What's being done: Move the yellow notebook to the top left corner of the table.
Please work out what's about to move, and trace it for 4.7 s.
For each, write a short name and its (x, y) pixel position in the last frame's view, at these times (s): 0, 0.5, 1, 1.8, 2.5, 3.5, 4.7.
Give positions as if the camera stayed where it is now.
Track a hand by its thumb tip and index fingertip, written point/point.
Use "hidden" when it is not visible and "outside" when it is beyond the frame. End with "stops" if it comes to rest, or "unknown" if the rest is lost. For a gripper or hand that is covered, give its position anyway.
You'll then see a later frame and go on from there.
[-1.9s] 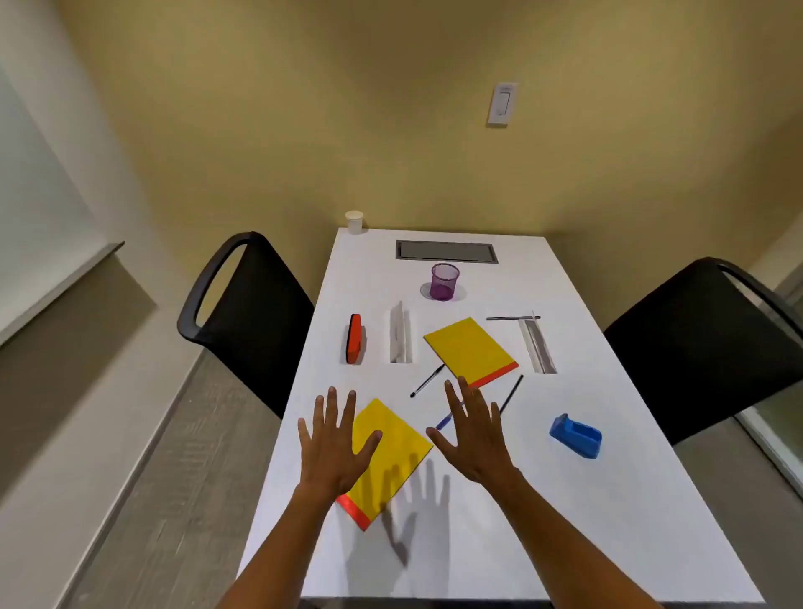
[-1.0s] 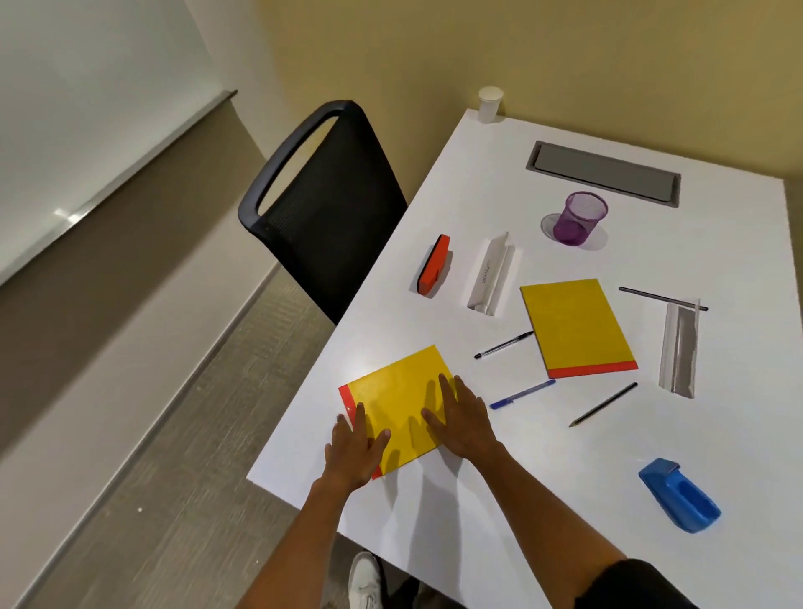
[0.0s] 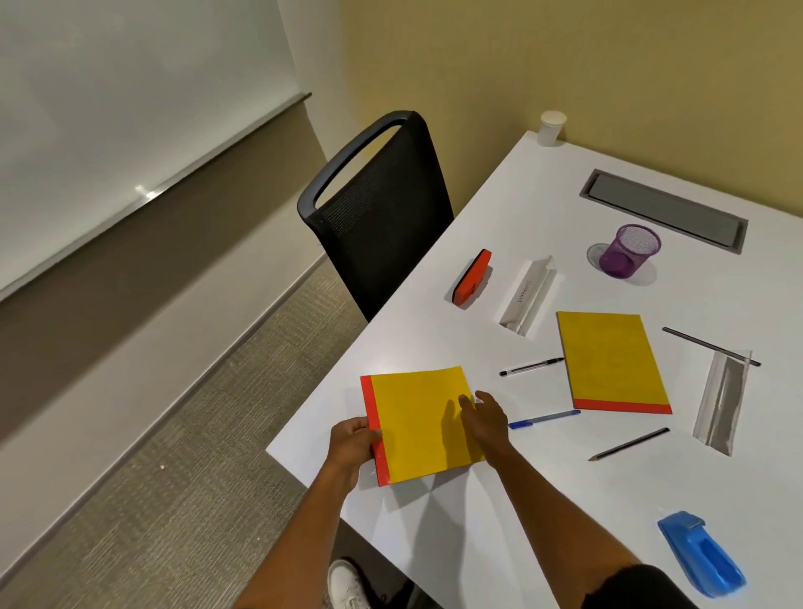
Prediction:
yellow notebook with red spine: (422, 424) (340, 404) (192, 391) (172, 293) (246, 183) (395, 78) (535, 130)
left hand: (379, 438)/(385, 427) (283, 411)/(293, 406) (121, 406)/(132, 386) (112, 300)/(119, 285) (202, 174)/(207, 174) (363, 55)/(372, 55) (566, 84)/(572, 94)
right hand: (462, 397)/(474, 394) (395, 397)/(392, 392) (243, 382)/(251, 375) (215, 287)/(215, 283) (277, 191)/(277, 185) (427, 64)/(439, 66) (543, 134)/(550, 136)

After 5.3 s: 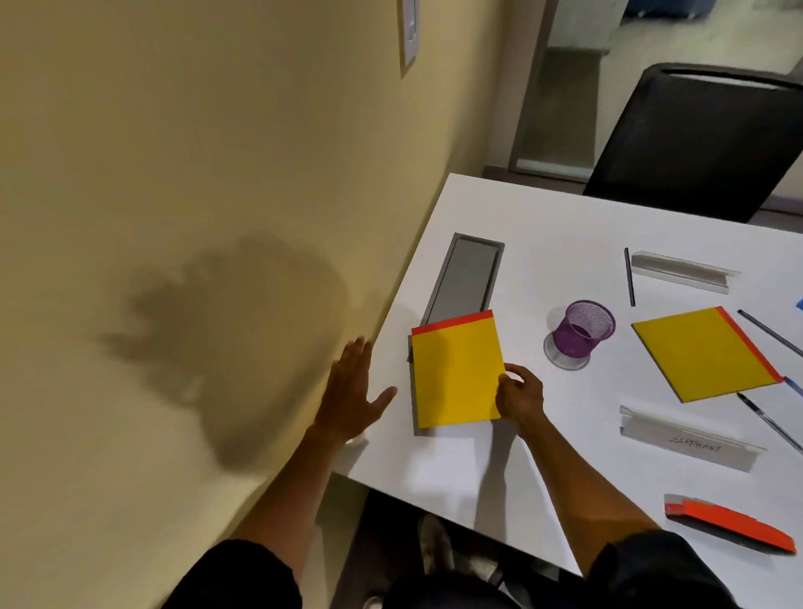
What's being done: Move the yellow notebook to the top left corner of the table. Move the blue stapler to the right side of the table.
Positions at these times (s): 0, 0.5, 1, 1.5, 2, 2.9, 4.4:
yellow notebook with red spine: (458, 370) (422, 356) (412, 353) stops
left hand: (396, 386)/(368, 339) (388, 382)/(357, 335) (389, 383)/(358, 337) (395, 391)/(364, 345) (424, 449)/(395, 387) outside outside
right hand: (503, 379)/(500, 372) (458, 378)/(459, 368) (441, 379)/(436, 381) (439, 372)/(449, 355) (464, 414)/(496, 371) outside outside

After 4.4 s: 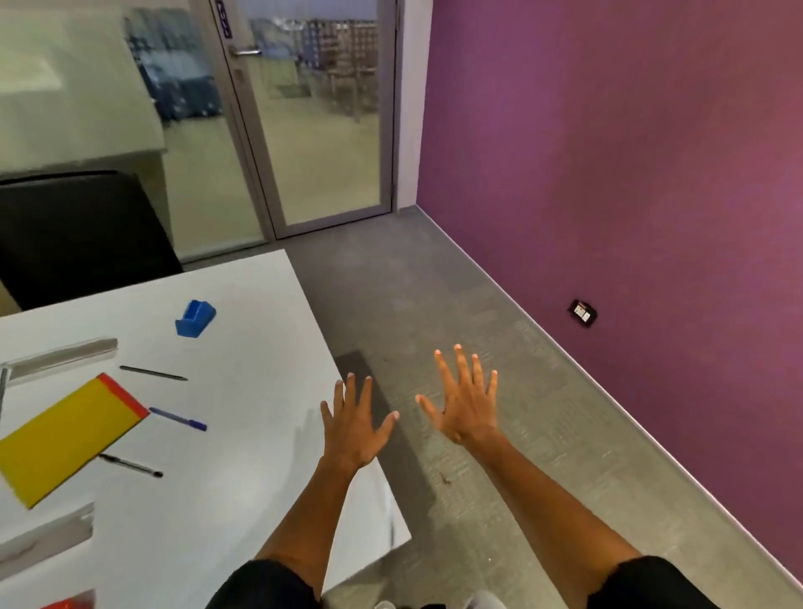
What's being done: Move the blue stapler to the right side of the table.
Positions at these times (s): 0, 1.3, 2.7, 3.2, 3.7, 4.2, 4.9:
blue stapler-like tape dispenser: (194, 318) (194, 318) (193, 324) (201, 320) (229, 285) (266, 232) (265, 173)
left hand: (396, 412)/(366, 375) (310, 318)/(269, 321) (204, 330)/(168, 357) (216, 327)/(179, 354) (250, 297)/(210, 317) (278, 242)/(242, 249) (265, 178)/(237, 181)
right hand: (419, 394)/(442, 350) (315, 311)/(300, 277) (205, 308)/(178, 310) (213, 303)/(192, 307) (247, 276)/(222, 269) (282, 229)/(263, 217) (278, 170)/(265, 161)

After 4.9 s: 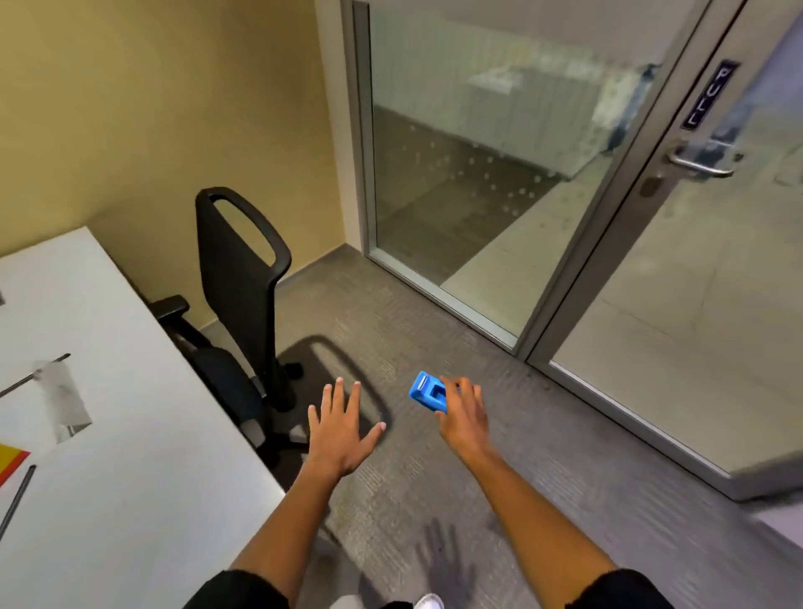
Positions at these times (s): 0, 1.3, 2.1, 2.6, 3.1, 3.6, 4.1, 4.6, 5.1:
blue stapler-like tape dispenser: (430, 392) (353, 176) (200, 163) (96, 192) (15, 234) (7, 245) (14, 247) (17, 247) (12, 242)
left hand: (382, 422)/(353, 382) (338, 198)/(315, 187) (195, 170)/(164, 174) (106, 204)/(72, 217) (24, 235)/outside (20, 249)/outside stops
right hand: (443, 412)/(445, 380) (363, 188)/(358, 173) (213, 168)/(199, 161) (113, 192)/(91, 192) (33, 231)/outside (15, 242)/outside (20, 242)/(0, 254) (25, 242)/(0, 253) (22, 249)/outside

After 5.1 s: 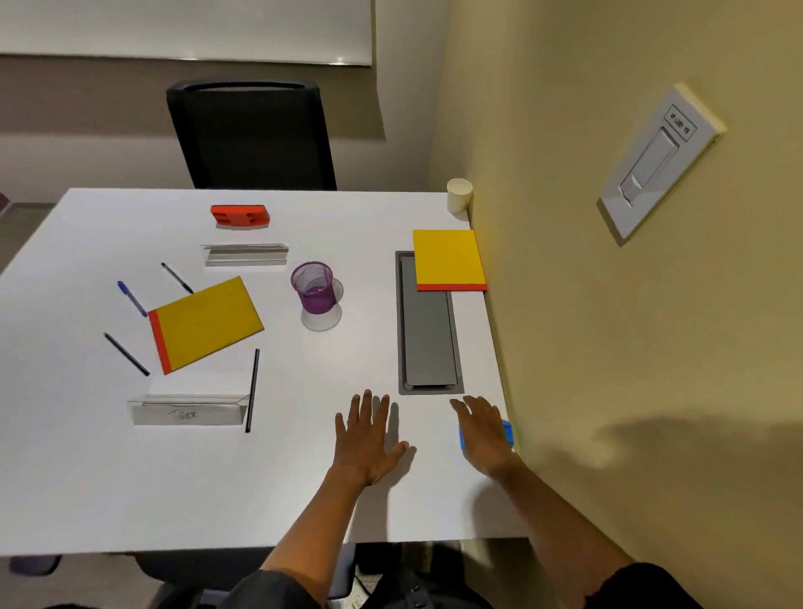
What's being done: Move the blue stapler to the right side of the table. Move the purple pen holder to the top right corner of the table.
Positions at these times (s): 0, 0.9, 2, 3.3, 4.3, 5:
purple mesh pen holder: (315, 288) (315, 288) (315, 288) (411, 293) (473, 301) (475, 304)
left hand: (405, 438)/(382, 393) (301, 428)/(266, 391) (318, 307)/(285, 292) (409, 306)/(400, 281) (467, 311)/(464, 289) (434, 320)/(417, 302)
right hand: (468, 438)/(456, 394) (337, 397)/(349, 354) (326, 303)/(341, 277) (410, 308)/(426, 289) (473, 309)/(489, 291) (463, 334)/(483, 322)

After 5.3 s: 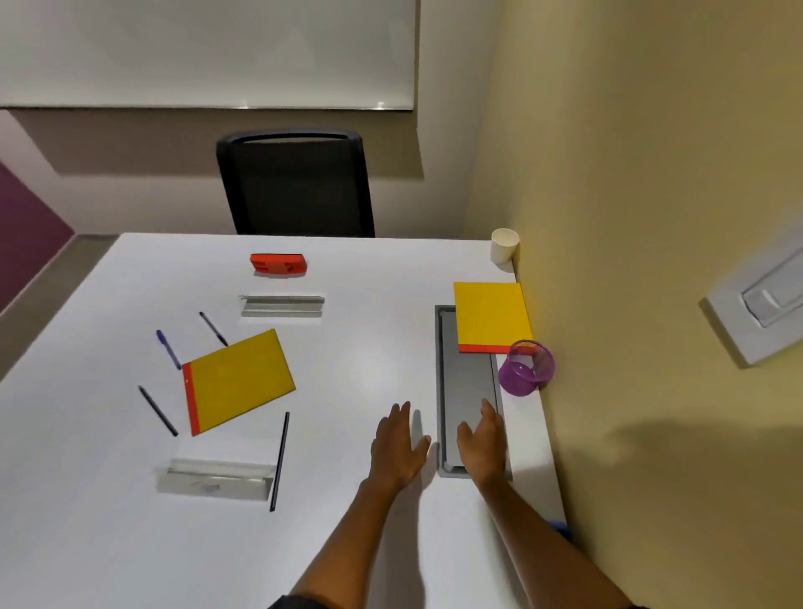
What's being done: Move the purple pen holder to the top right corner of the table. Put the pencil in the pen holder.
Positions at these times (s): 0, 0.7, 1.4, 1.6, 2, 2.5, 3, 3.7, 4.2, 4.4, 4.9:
dark pencil: (280, 461) (280, 461) (280, 461) (280, 461) (280, 461) (283, 465) (284, 462) (301, 445) (352, 389) (390, 381) (464, 383)
dark pencil: (158, 411) (158, 411) (158, 411) (158, 411) (158, 411) (150, 409) (161, 405) (212, 412) (338, 386) (383, 382) (458, 385)
left hand: (427, 434)/(404, 400) (305, 524)/(273, 487) (243, 536)/(221, 514) (224, 528)/(210, 518) (163, 482)/(173, 495) (152, 429)/(155, 441) (164, 416)/(156, 424) (194, 434)/(198, 430) (329, 417)/(330, 406) (374, 415)/(382, 405) (455, 413)/(458, 406)
right hand: (462, 423)/(482, 402) (339, 494)/(349, 459) (284, 488)/(288, 458) (280, 470)/(283, 450) (263, 456)/(284, 446) (269, 452)/(284, 450) (269, 450)/(284, 448) (289, 435)/(299, 445) (347, 379)/(343, 385) (386, 370)/(384, 375) (454, 378)/(461, 374)

